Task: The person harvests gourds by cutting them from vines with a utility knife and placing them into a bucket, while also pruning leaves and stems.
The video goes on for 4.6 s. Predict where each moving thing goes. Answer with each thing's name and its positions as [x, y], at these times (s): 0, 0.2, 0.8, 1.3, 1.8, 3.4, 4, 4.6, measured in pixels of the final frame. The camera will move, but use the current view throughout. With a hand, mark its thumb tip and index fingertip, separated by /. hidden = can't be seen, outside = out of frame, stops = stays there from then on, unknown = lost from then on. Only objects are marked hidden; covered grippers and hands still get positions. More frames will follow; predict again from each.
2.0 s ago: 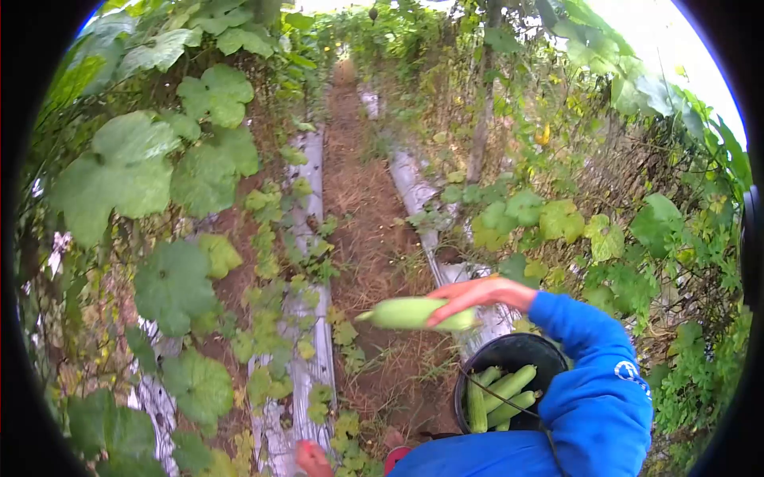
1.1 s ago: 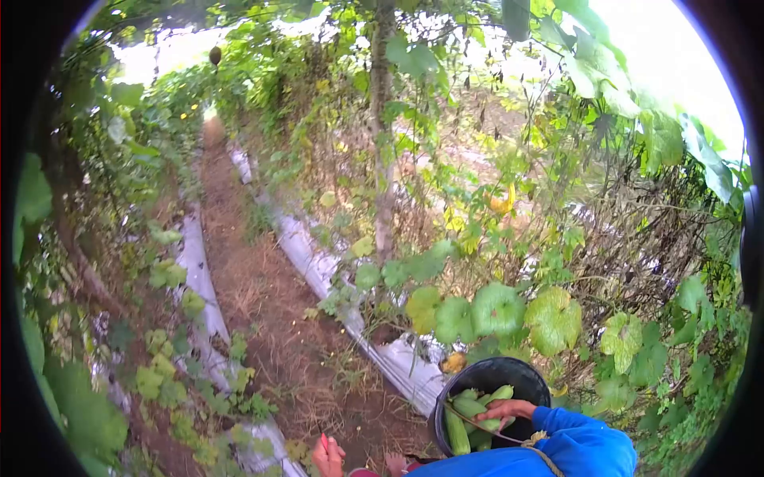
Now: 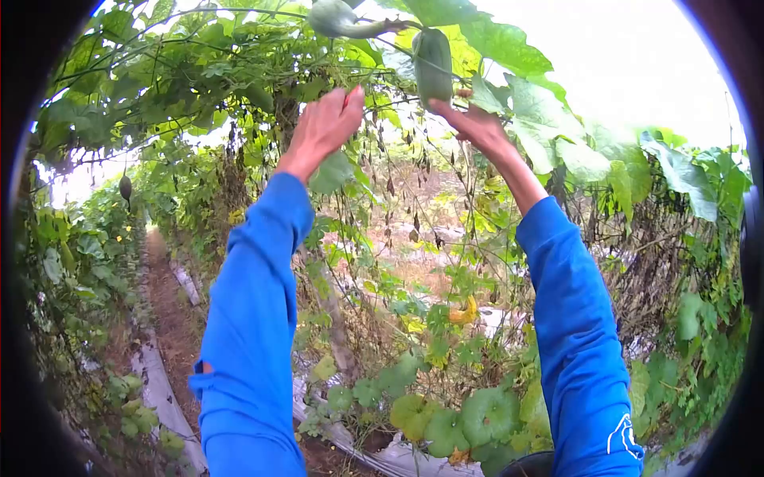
red utility knife: [358, 145] [374, 65] [390, 42] hidden hidden hidden [265, 465] outside
green gourd: [433, 67] [434, 66] [431, 52] [436, 75] [431, 81] hidden [262, 372] [351, 465]
left hand: [361, 90]/[342, 114] [386, 63]/[368, 82] [392, 50]/[372, 63] [407, 42]/[386, 44] [367, 72]/[358, 69] unknown
right hand: [431, 105]/[461, 95] [432, 94]/[455, 75] [417, 88]/[420, 77] [426, 88]/[426, 80] [429, 100]/[436, 82] unknown

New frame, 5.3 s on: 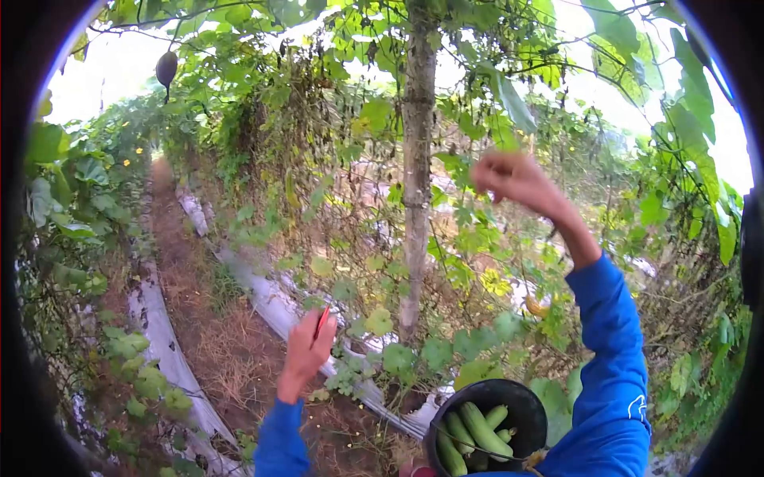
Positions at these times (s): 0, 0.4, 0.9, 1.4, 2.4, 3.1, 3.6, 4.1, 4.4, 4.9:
red utility knife: [322, 322] [359, 113] hidden hidden hidden [193, 116] [148, 301] [188, 384] [213, 418] [189, 386]
long curved green gourd: hidden hidden outside outside [405, 47] [406, 40] [413, 42] [413, 42] hidden hidden
left hand: [331, 320]/[324, 330] [358, 118]/[341, 126] outside outside [388, 1]/outside [187, 121]/[181, 119] [152, 303]/[148, 306] unknown
right hand: [477, 179]/[474, 180] [432, 5]/[438, 1] [413, 12]/[413, 2] [432, 12]/[438, 18] [425, 76]/[409, 94] [419, 79]/[393, 99] [380, 247]/[380, 262] unknown

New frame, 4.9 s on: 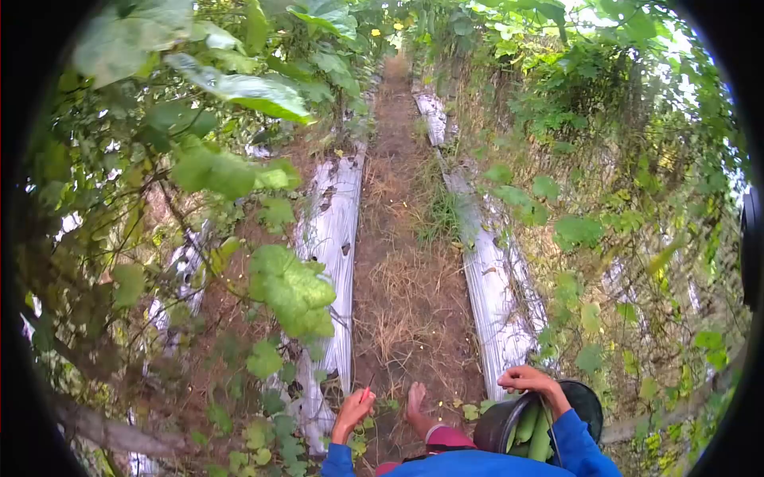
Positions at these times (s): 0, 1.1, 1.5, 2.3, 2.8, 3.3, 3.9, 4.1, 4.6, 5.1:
red utility knife: [365, 395] [353, 202] [380, 160] [393, 135] [392, 101] [400, 52] [401, 44] [403, 40] [420, 15] [431, 10]
left hand: [370, 397]/[371, 399] [357, 201]/[356, 207] [384, 159]/[384, 164] [396, 132]/[396, 137] [395, 99]/[395, 103] [402, 53]/[402, 55] [402, 43]/[403, 44] [405, 39]/[405, 40] [421, 17]/[420, 18] [432, 12]/[429, 12]
right hand: [503, 381]/[505, 386] [436, 166]/[436, 176] [439, 150]/[438, 158] [434, 117]/[433, 125] [427, 65]/[427, 69] [424, 21]/[420, 23] [429, 23]/[426, 24] [430, 20]/[434, 21] stops

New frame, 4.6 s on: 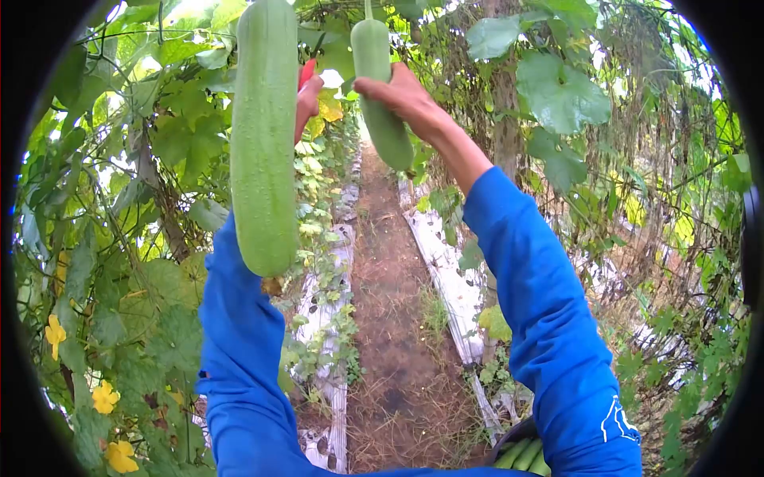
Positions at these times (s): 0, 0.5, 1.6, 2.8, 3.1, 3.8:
red utility knife: [308, 69] [364, 18] outside [374, 467] [370, 468] [292, 382]
slender green gourd: [380, 95] [415, 97] [594, 439] hidden hidden hidden
left hand: [318, 80]/[313, 91] [372, 28]/[358, 34] outside [378, 465]/[380, 468] [373, 461]/[376, 463] [295, 379]/[305, 379]
right hand: [358, 89]/[377, 80] [387, 76]/[397, 83] [579, 447]/[583, 454] [523, 409]/[523, 411] [473, 424]/[472, 427] [359, 155]/[321, 190]

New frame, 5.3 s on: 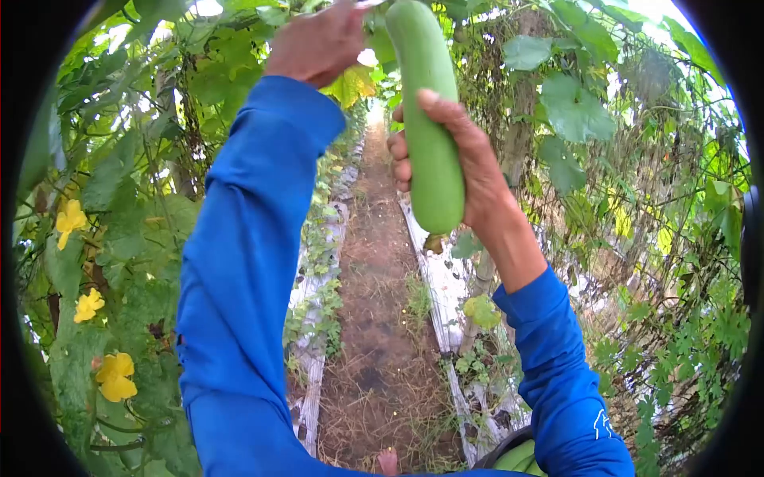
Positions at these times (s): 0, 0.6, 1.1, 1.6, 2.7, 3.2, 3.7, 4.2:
red utility knife: [364, 6] outside [333, 423] [351, 428] [323, 383] [326, 350] [326, 293] [327, 252]
long light green gourd: [430, 117] [558, 358] [569, 443] [551, 453] hidden hidden hidden hidden
left hand: [347, 29]/[333, 31] [332, 469]/[334, 473] [338, 423]/[337, 429] [356, 427]/[355, 432] [327, 381]/[329, 385] [321, 338]/[325, 341] [329, 295]/[333, 298] [329, 251]/[331, 254]
right hand: [432, 102]/[404, 123] [566, 360]/[561, 378] [567, 471]/outside outside [410, 300]/[413, 306] [387, 264]/[391, 271] [385, 226]/[389, 233] [372, 192]/[375, 197]

